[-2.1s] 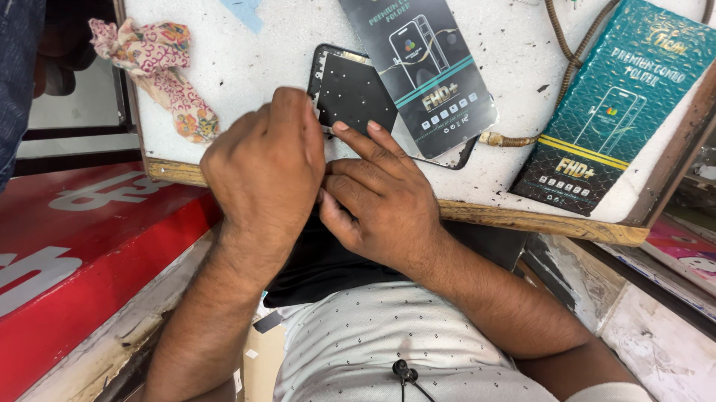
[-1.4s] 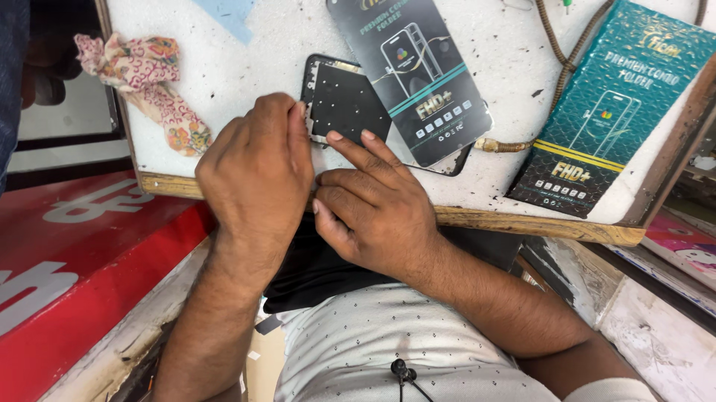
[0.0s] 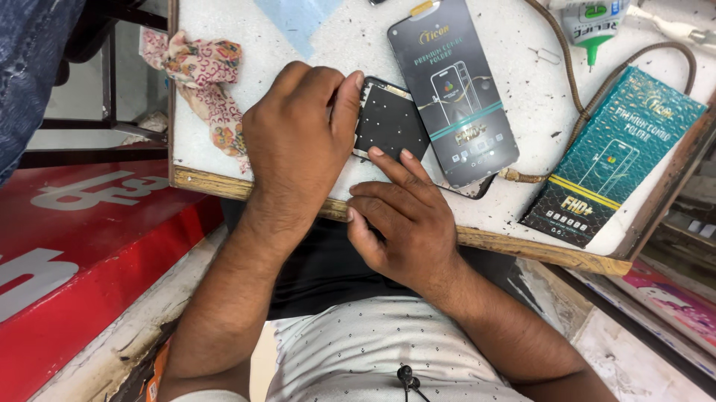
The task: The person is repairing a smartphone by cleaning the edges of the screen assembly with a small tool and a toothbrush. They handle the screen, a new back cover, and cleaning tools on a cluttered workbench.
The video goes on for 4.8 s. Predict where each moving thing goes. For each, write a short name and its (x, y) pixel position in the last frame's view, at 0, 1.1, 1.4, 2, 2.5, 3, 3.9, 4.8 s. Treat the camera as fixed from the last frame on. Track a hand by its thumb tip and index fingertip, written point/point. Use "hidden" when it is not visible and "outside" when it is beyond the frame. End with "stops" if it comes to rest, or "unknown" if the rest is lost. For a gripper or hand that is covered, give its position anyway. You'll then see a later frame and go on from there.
small metal blade: hidden (328, 98) (345, 117) (346, 122) (343, 122) (344, 123) (345, 125) hidden
left hand: (355, 84)/(338, 93) (321, 110)/(320, 81) (338, 129)/(337, 112) (337, 135)/(336, 119) (336, 135)/(334, 122) (337, 137)/(335, 124) (338, 139)/(336, 125) (348, 120)/(347, 99)

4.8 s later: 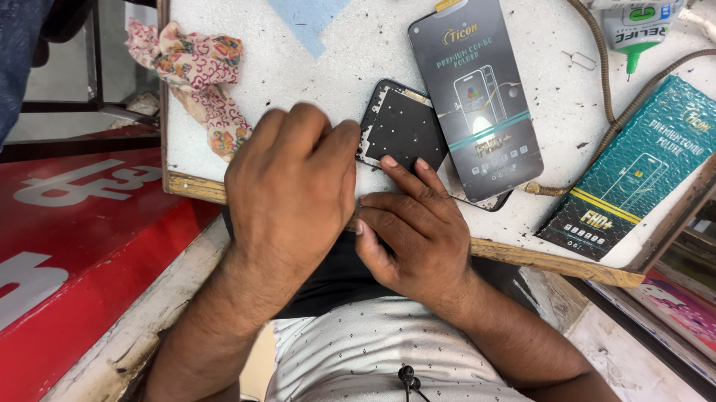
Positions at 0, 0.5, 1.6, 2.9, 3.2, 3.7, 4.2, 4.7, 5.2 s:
small metal blade: hidden hidden hidden hidden hidden hidden (340, 131) (322, 123) (342, 99)
left hand: (360, 137)/(360, 115) (372, 149)/(362, 145) (350, 151)/(354, 132) (361, 153)/(362, 130) (369, 165)/(367, 138) (364, 137)/(364, 129) (329, 134)/(322, 127) (316, 136)/(314, 114) (341, 124)/(339, 107)
right hand: (362, 217)/(362, 216) (358, 224)/(365, 215) (366, 224)/(369, 222) (363, 227)/(371, 220) (359, 235)/(369, 223) (366, 229)/(369, 220) (369, 227)/(366, 215) (334, 220)/(349, 164) (338, 220)/(354, 169)

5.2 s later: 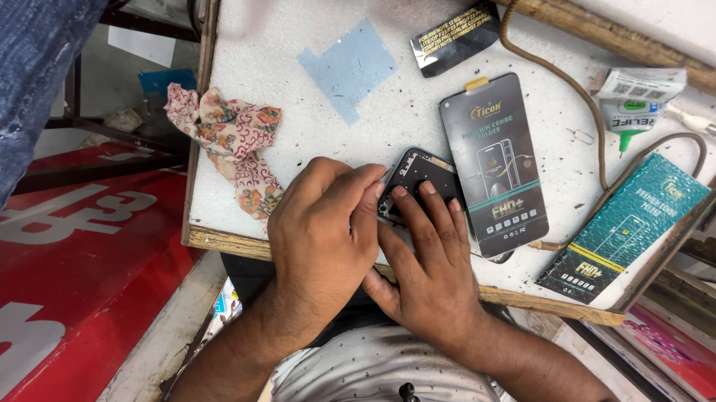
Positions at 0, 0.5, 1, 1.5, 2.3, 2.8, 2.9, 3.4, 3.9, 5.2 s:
white toothbrush: (696, 121) (696, 121) (696, 121) (696, 121) (696, 121) outside outside (359, 256) (360, 214) (369, 188)
small metal blade: (387, 170) (391, 172) (391, 173) (391, 176) (365, 94) stops
left hand: (377, 185)/(377, 170) (385, 189)/(383, 172) (384, 189)/(383, 173) (381, 194)/(382, 179) (341, 195)/(331, 192) (355, 239)/(345, 237) (365, 256)/(353, 265) (406, 306)/(415, 284) (354, 256)/(363, 209) (355, 237)/(372, 184)
right hand: (361, 267)/(379, 219) (365, 264)/(382, 224) (364, 264)/(383, 223) (366, 263)/(383, 224) outside outside outside (412, 334)/(427, 311) (389, 282)/(399, 256) (391, 272)/(401, 253)

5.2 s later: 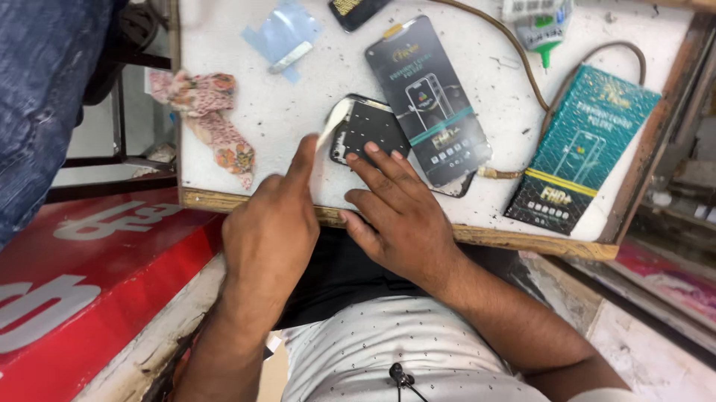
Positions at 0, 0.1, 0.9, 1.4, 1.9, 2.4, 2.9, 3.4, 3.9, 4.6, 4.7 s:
white toothbrush: (317, 145) (317, 143) (308, 158) (309, 156) (309, 167) (306, 164) (269, 144) (295, 164) (308, 167) (304, 145) (302, 150)
left hand: (305, 187)/(309, 134) (301, 183)/(310, 129) (292, 203)/(307, 150) (298, 198)/(305, 150) (296, 202)/(305, 158) (295, 203)/(300, 161) (275, 195)/(275, 154) (286, 194)/(287, 162) (298, 198)/(299, 158) (289, 179)/(288, 141) (286, 193)/(293, 150)

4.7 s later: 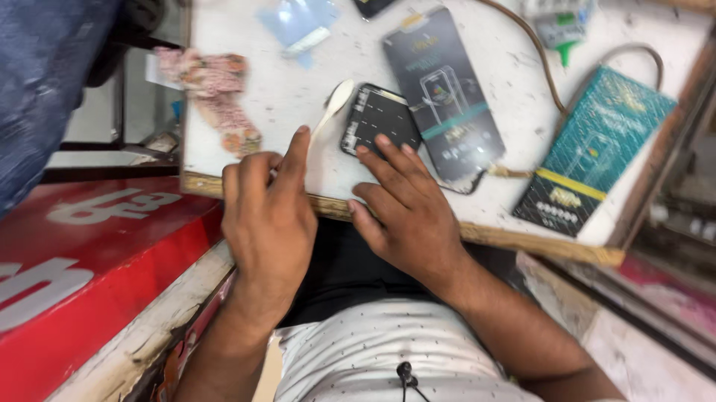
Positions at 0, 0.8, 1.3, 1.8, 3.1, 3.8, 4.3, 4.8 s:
white toothbrush: (312, 134) (318, 164) (328, 166) (322, 159) (326, 156) (240, 19) (282, 58) (308, 23)
pink floral cloth: (215, 90) (215, 90) (215, 90) (215, 90) (215, 90) (209, 77) (204, 66) (205, 63)
left hand: (294, 177)/(305, 132) (303, 204)/(317, 149) (322, 211)/(326, 157) (313, 206)/(317, 154) (320, 203)/(326, 150) (244, 48)/(223, 3) (295, 95)/(290, 89) (348, 55)/(349, 50)

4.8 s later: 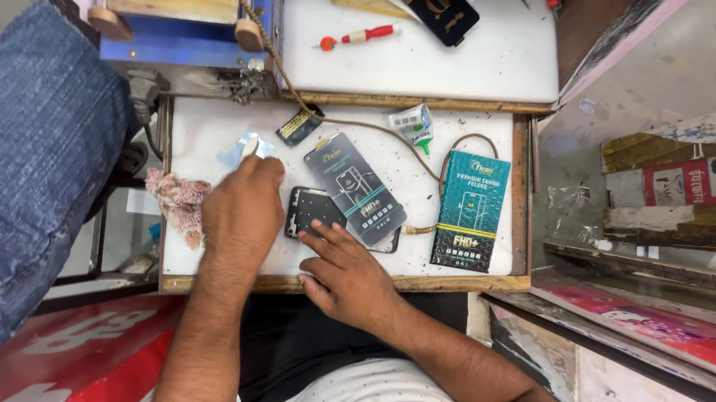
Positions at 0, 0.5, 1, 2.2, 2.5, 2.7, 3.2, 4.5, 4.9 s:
white toothbrush: (242, 162) (230, 177) (227, 183) (211, 155) (220, 162) (214, 170) stops
small metal blade: (245, 171) (245, 171) (245, 171) (245, 171) (260, 196) (270, 213) (282, 222) stops
pink floral cloth: (179, 201) (179, 201) (179, 201) (157, 188) (161, 190) stops
left hand: (276, 173)/(277, 170) (263, 194)/(252, 173) (255, 206)/(244, 188) (248, 185)/(235, 169) (255, 188)/(247, 178) (264, 225)/(262, 206) (279, 232)/(276, 220) stops

